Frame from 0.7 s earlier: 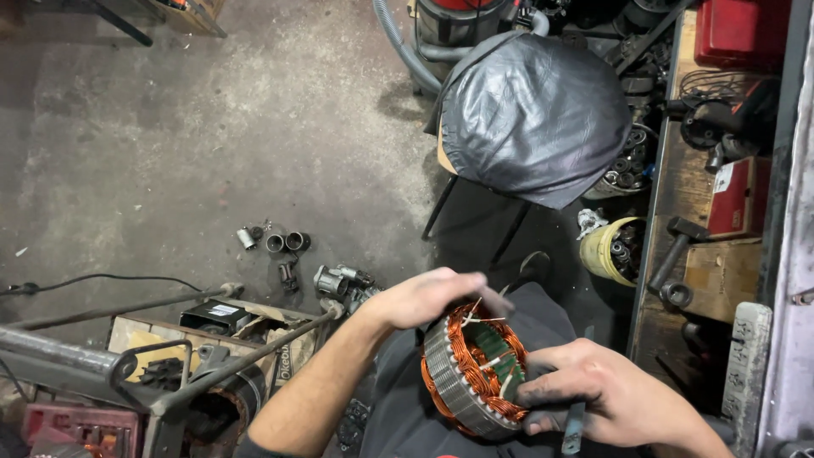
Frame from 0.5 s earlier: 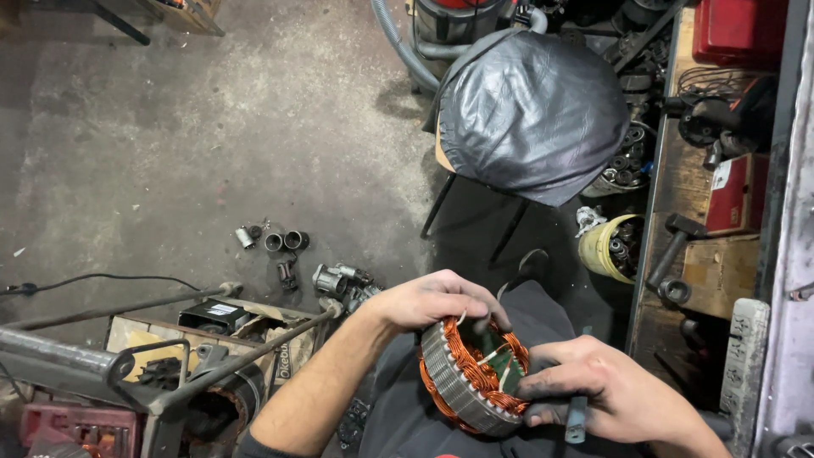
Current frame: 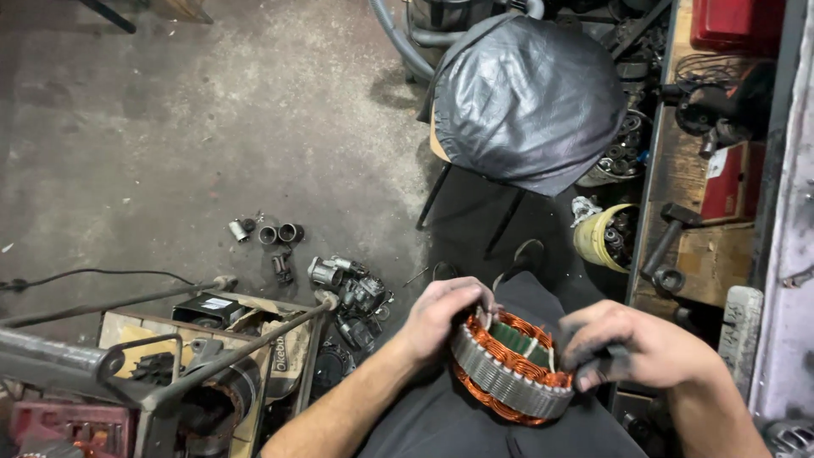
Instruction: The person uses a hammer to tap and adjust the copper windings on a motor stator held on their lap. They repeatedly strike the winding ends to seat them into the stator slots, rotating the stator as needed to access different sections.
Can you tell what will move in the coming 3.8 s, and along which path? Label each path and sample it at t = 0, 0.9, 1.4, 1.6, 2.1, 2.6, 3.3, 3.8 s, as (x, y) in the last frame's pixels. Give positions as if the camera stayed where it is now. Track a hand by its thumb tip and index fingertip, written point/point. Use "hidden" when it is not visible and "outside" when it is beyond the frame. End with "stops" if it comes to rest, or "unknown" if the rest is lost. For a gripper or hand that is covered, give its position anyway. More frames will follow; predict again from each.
motor stator with copper windings: (511, 368) (512, 365) (521, 359) (522, 352) (517, 339) (511, 338) (500, 334) (508, 348)
long dark metal file: (608, 364) (588, 325) (584, 321) (584, 317) (576, 310) (566, 308) (642, 321) (665, 341)
left hand: (476, 287)/(490, 309) (492, 327)/(513, 305) (548, 362)/(537, 320) (539, 348)/(526, 321) (535, 327)/(539, 303) (517, 311)/(520, 295) (522, 279)/(515, 279) (540, 314)/(533, 307)
right hand: (582, 392)/(572, 369) (569, 355)/(549, 297) (577, 382)/(547, 333) (576, 373)/(547, 326) (572, 362)/(537, 317) (561, 355)/(531, 316) (623, 292)/(612, 284) (562, 308)/(586, 313)

